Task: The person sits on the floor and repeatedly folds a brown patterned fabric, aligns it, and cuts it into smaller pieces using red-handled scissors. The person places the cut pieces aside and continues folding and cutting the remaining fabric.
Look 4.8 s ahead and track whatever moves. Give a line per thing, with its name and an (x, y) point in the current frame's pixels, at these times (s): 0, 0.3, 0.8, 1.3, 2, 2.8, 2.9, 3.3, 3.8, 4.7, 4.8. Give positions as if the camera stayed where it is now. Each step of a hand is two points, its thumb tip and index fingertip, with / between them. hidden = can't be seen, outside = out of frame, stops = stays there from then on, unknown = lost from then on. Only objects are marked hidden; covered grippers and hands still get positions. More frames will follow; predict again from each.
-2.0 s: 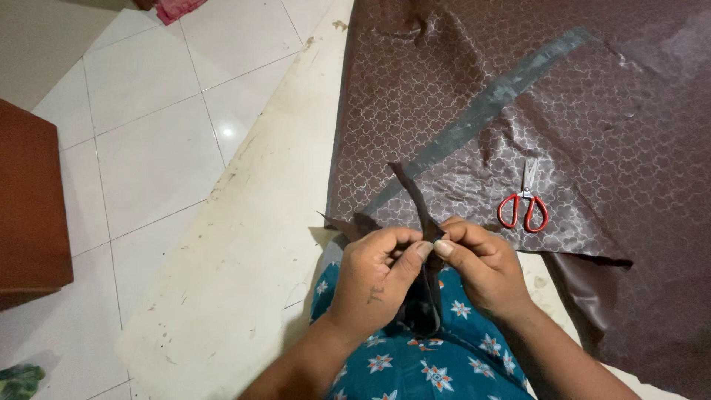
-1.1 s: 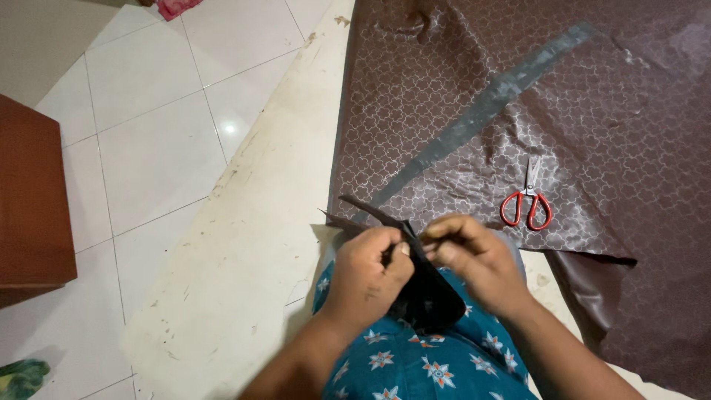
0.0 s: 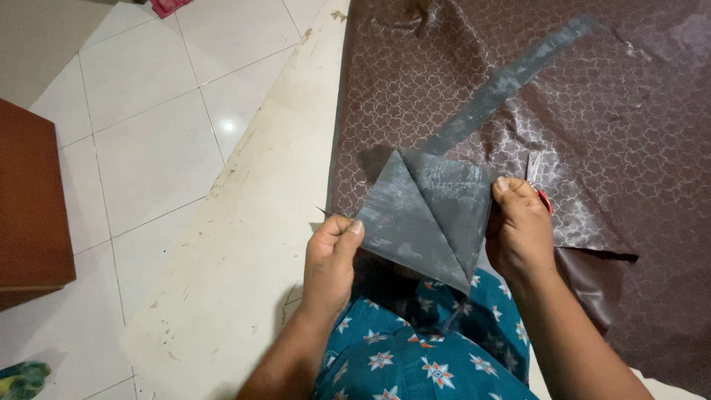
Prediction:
small folded brown fabric piece with grey backing: (428, 217) (433, 236) (389, 225) (433, 224) (402, 193) (425, 164) (425, 165) (419, 188) (401, 185) (420, 188) (418, 188)
left hand: (358, 225)/(366, 235) (395, 251)/(409, 254) (421, 250)/(423, 243) (361, 232)/(350, 214) (341, 150)/(348, 126) (379, 192)/(358, 187) (376, 188)/(362, 193) (395, 210)/(395, 209) (349, 184)/(354, 181) (356, 190)/(353, 186) (357, 189)/(353, 185)
right hand: (501, 182)/(494, 184) (472, 184)/(470, 184) (429, 260)/(430, 252) (509, 177)/(504, 182) (488, 247)/(487, 236) (448, 143)/(456, 143) (445, 159)/(453, 155) (447, 187)/(458, 188) (446, 187)/(460, 188) (479, 174)/(485, 154) (483, 176)/(493, 154)

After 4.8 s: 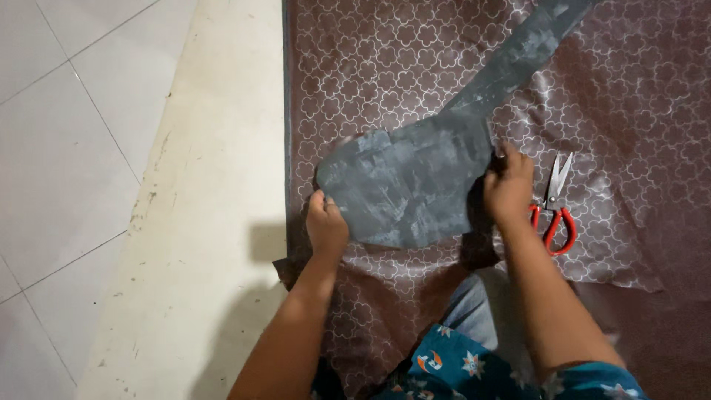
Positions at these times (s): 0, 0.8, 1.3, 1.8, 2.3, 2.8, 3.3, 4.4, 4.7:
small folded brown fabric piece with grey backing: (407, 183) (387, 192) (406, 188) (407, 189) (410, 192) (415, 197) (415, 195) (421, 198) (513, 136)
left hand: (329, 190)/(324, 179) (275, 212)/(276, 206) (338, 199)/(340, 203) (373, 214)/(359, 180) (360, 219)/(349, 180) (356, 232)/(350, 187) (359, 231)/(355, 187) (353, 223)/(339, 180) (350, 217)/(336, 177)
right hand: (489, 163)/(505, 133) (411, 202)/(414, 168) (402, 222)/(414, 180) (446, 183)/(473, 166) (482, 188)/(502, 176) (494, 199)/(512, 186) (410, 204)/(420, 168) (479, 174)/(495, 168) (568, 114)/(559, 112)

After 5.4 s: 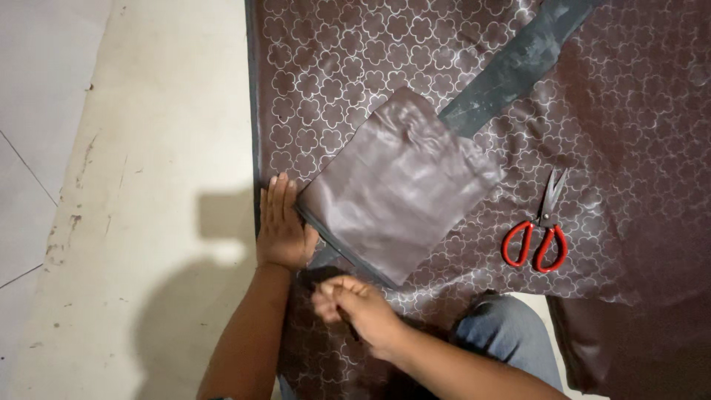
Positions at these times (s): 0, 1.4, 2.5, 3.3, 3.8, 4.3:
small folded brown fabric piece with grey backing: (398, 187) (390, 188) (364, 171) (376, 179) (364, 176) (364, 180)
left hand: (312, 221)/(288, 180) (305, 213)/(284, 184) (372, 193)/(363, 175) (415, 175)/(415, 185) (385, 186)/(387, 189) (387, 188)/(395, 182)
right hand: (332, 279)/(321, 292) (471, 180)/(479, 184) (417, 184)/(423, 154) (423, 175)/(421, 164) (428, 164)/(429, 159) (413, 171)/(411, 172)

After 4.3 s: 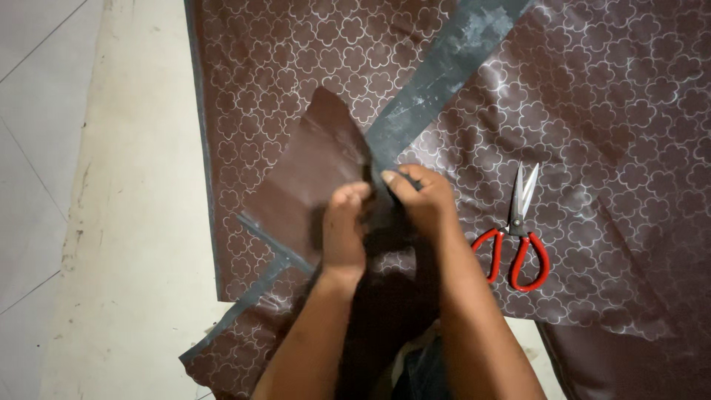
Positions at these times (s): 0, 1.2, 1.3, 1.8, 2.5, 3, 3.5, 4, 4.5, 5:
small folded brown fabric piece with grey backing: (331, 189) (335, 206) (335, 206) (342, 210) (348, 221) (350, 218) (364, 206) (355, 204) (365, 206) (365, 206)
left hand: (357, 196)/(368, 189) (379, 185)/(371, 186) (365, 179)/(364, 186) (374, 192)/(360, 176) (339, 201)/(339, 195) (363, 214)/(369, 190) (344, 202)/(331, 176) (313, 198)/(267, 177) (325, 195)/(279, 174) (328, 198)/(284, 176)
right hand: (388, 176)/(391, 178) (385, 185)/(386, 181) (390, 181)/(391, 182) (397, 187)/(388, 173) (413, 167)/(413, 170) (401, 162)/(410, 166) (425, 197)/(438, 180) (403, 200)/(410, 177) (394, 210)/(418, 171) (357, 202)/(356, 162)

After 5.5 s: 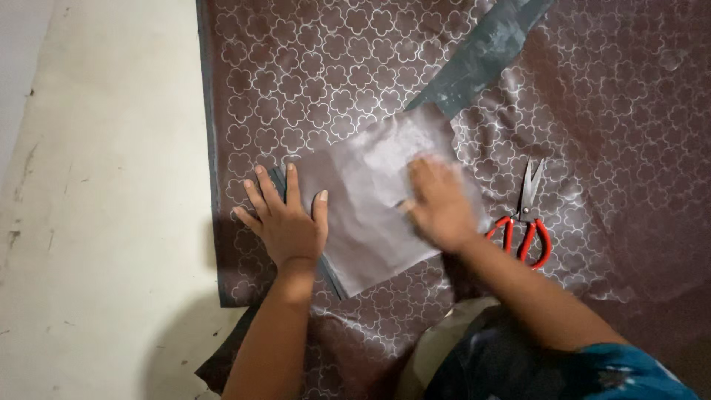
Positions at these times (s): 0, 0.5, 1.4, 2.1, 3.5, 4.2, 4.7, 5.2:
small folded brown fabric piece with grey backing: (381, 200) (381, 200) (428, 117) (361, 195) (357, 204) stops
left hand: (324, 196)/(289, 168) (314, 189)/(274, 163) (381, 235)/(410, 211) (319, 240)/(309, 194) (324, 248)/(307, 200) stops
right hand: (400, 205)/(411, 161) (452, 185)/(480, 164) (455, 191)/(439, 185) (328, 257)/(331, 214) (391, 159)/(418, 125) (386, 191)/(393, 156) (390, 185)/(404, 147) (430, 180)/(448, 145)

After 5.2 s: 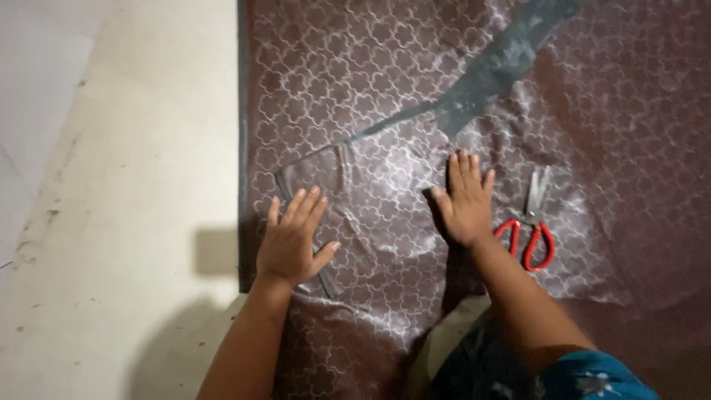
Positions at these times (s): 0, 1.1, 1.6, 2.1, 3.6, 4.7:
small folded brown fabric piece with grey backing: (370, 200) (370, 200) (370, 200) (386, 207) (372, 208) (361, 206)
left hand: (337, 247)/(322, 200) (329, 235)/(313, 195) (299, 211)/(287, 196) (320, 227)/(317, 216) (314, 233)/(292, 220) (330, 186)/(305, 158)
right hand: (439, 186)/(457, 153) (400, 169)/(422, 131) (370, 211)/(378, 170) (336, 276)/(348, 234) (368, 238)/(374, 201) (390, 210)/(404, 173)

